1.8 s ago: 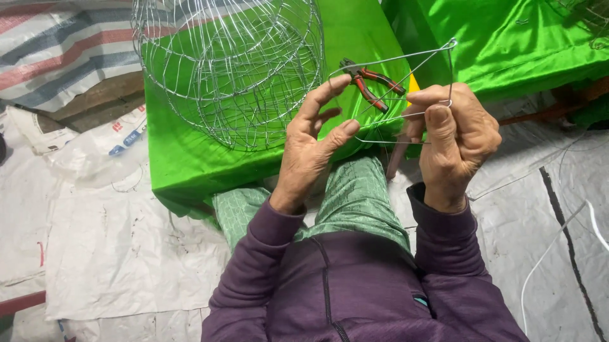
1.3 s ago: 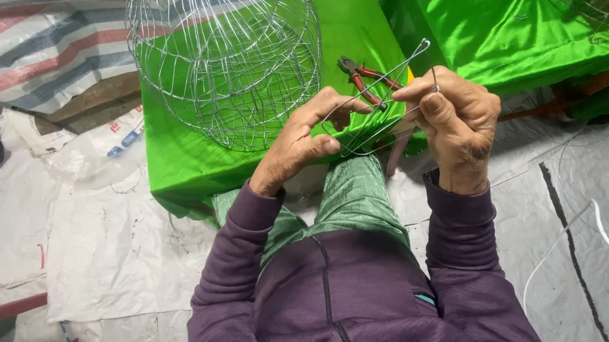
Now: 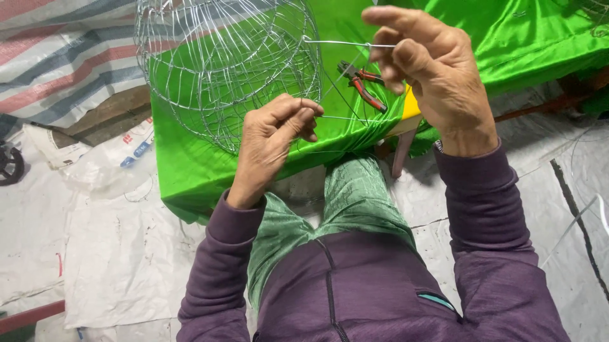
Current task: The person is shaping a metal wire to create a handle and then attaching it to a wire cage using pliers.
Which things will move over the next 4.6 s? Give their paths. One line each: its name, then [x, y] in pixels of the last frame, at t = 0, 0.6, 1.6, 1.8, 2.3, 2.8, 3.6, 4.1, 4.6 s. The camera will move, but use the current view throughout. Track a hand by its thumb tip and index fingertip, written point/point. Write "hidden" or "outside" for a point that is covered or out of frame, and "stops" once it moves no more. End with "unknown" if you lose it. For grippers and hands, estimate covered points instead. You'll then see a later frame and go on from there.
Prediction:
bent metal wire frame: [347, 87] [315, 77] [312, 78] [311, 78] [319, 78] [324, 74] [308, 81] [304, 77] [299, 88]
left hand: [311, 114]/[321, 111] [300, 110]/[306, 100] [296, 111]/[294, 87] [295, 110]/[294, 87] [303, 118]/[303, 95] [309, 121]/[307, 103] [294, 117]/[294, 105] [304, 121]/[302, 106] [278, 110]/[274, 101]
right hand: [399, 53]/[376, 14] [324, 46]/outside [325, 78]/outside [330, 90]/[319, 31] [344, 70]/[342, 34] [348, 68]/[348, 32] [333, 54]/[325, 20] [345, 27]/[340, 4] [338, 94]/[324, 93]

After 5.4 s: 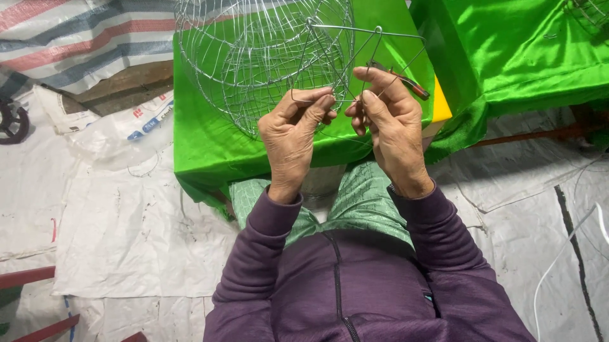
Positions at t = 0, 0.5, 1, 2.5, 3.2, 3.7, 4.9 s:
bent metal wire frame: [344, 72] [341, 78] [328, 57] [251, 120] [267, 121] [268, 116] [281, 128]
left hand: [332, 98]/[328, 90] [327, 104]/[324, 94] [311, 95]/[309, 87] [261, 151]/[256, 143] [273, 150]/[268, 142] [269, 144]/[266, 138] [273, 149]/[268, 144]
right hand: [367, 92]/[361, 69] [368, 94]/[355, 92] [370, 89]/[357, 78] [271, 125]/[277, 121] [284, 120]/[288, 98] [295, 121]/[290, 132] [301, 125]/[297, 147]

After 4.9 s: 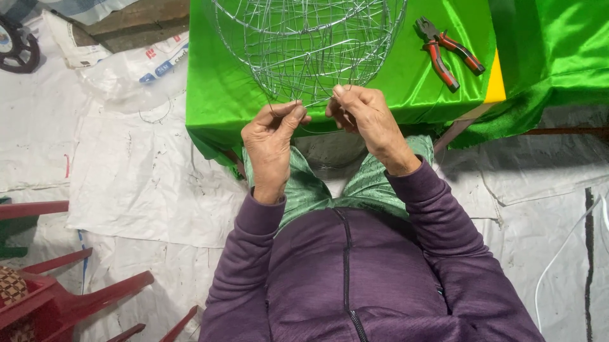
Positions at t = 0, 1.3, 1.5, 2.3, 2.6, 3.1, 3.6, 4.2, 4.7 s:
bent metal wire frame: [314, 85] [301, 73] [257, 85] [283, 140] [282, 143] [298, 152] [326, 137] [325, 127] [305, 125]
left hand: [302, 109]/[297, 103] [312, 113]/[308, 100] [278, 105]/[276, 95] [231, 124]/[286, 99] [256, 139]/[280, 102] [272, 137]/[306, 115] [289, 139]/[293, 143] [299, 130]/[306, 127] [275, 125]/[288, 126]
right hand: [337, 85]/[328, 111] [318, 41]/[315, 33] [324, 71]/[333, 18] [352, 99]/[337, 93] [346, 108]/[333, 102] [338, 147]/[328, 135] [354, 125]/[353, 119] [347, 117]/[340, 112] [347, 132]/[327, 127]

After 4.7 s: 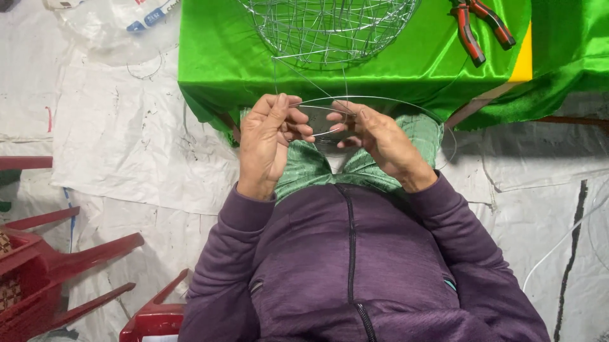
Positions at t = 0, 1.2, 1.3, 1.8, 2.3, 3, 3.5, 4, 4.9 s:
bent metal wire frame: [312, 99] [340, 110] [341, 110] [342, 115] [339, 118] [326, 114] [328, 115] [330, 116] [327, 110]
left hand: [280, 96]/[293, 99] [310, 125]/[312, 112] [307, 125]/[307, 103] [312, 123]/[320, 117] [312, 122]/[315, 119] [290, 122]/[293, 120] [303, 132]/[301, 109] [305, 132]/[300, 109] [299, 120]/[296, 115]
right hand: [359, 109]/[335, 103] [366, 112]/[368, 111] [366, 113]/[368, 111] [344, 122]/[348, 121] [336, 131]/[339, 124] [383, 87]/[357, 78] [368, 93]/[361, 87] [365, 90]/[362, 87] [371, 125]/[366, 105]

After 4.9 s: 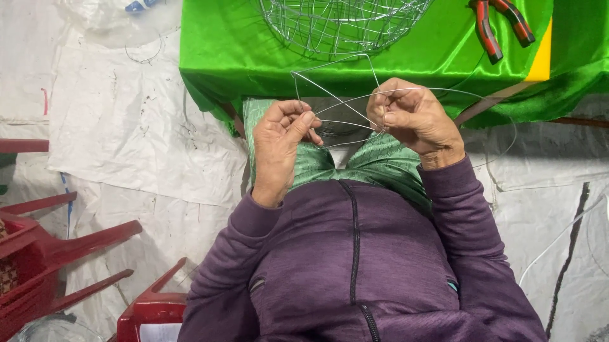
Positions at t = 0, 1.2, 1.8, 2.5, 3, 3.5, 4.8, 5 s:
bent metal wire frame: [339, 103] [352, 112] [354, 111] [355, 99] [346, 98] stops
left hand: [310, 111]/[307, 106] [321, 118]/[316, 87] [330, 127]/[318, 91] [322, 116]/[332, 111] [314, 114]/[323, 108] [313, 115]/[320, 110] [305, 103]/[311, 102] [305, 104]/[312, 101]
right hand: [383, 120]/[379, 100] [391, 82]/[381, 85] [388, 85]/[383, 98] [395, 74]/[385, 64] [389, 79]/[380, 85] [391, 78]/[387, 90] [387, 132]/[379, 121] [388, 132]/[384, 125]

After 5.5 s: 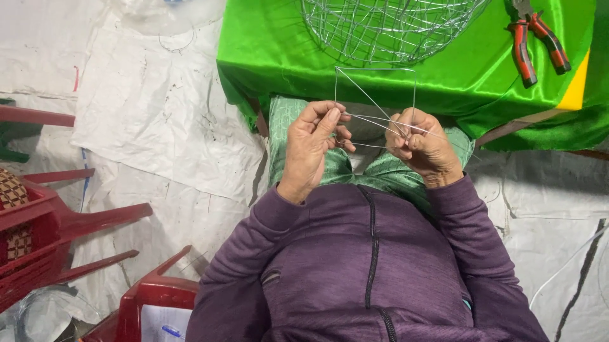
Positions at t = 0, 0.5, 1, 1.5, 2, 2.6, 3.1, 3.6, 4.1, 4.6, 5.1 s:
bent metal wire frame: [375, 108] [362, 99] [380, 68] [440, 83] [478, 49] [449, 66] [427, 74] [415, 77] [412, 80] [460, 133] [387, 84]
left hand: [334, 109]/[341, 107] [324, 103]/[332, 99] [342, 70]/[341, 56] [410, 80]/[419, 62] [431, 86]/[428, 41] [428, 68]/[445, 82] [417, 80]/[426, 83] [409, 68]/[415, 71] [378, 58]/[387, 60] [436, 140]/[442, 140] [353, 66]/[353, 64]
right hand: [410, 140]/[408, 134] [403, 128]/[395, 114] [379, 161]/[367, 138] [455, 116]/[467, 57] [503, 82]/[529, 58] [489, 87]/[506, 76] [460, 95]/[471, 72] [456, 99]/[471, 58] [460, 120]/[466, 87] [491, 118]/[477, 108] [419, 69]/[424, 70]

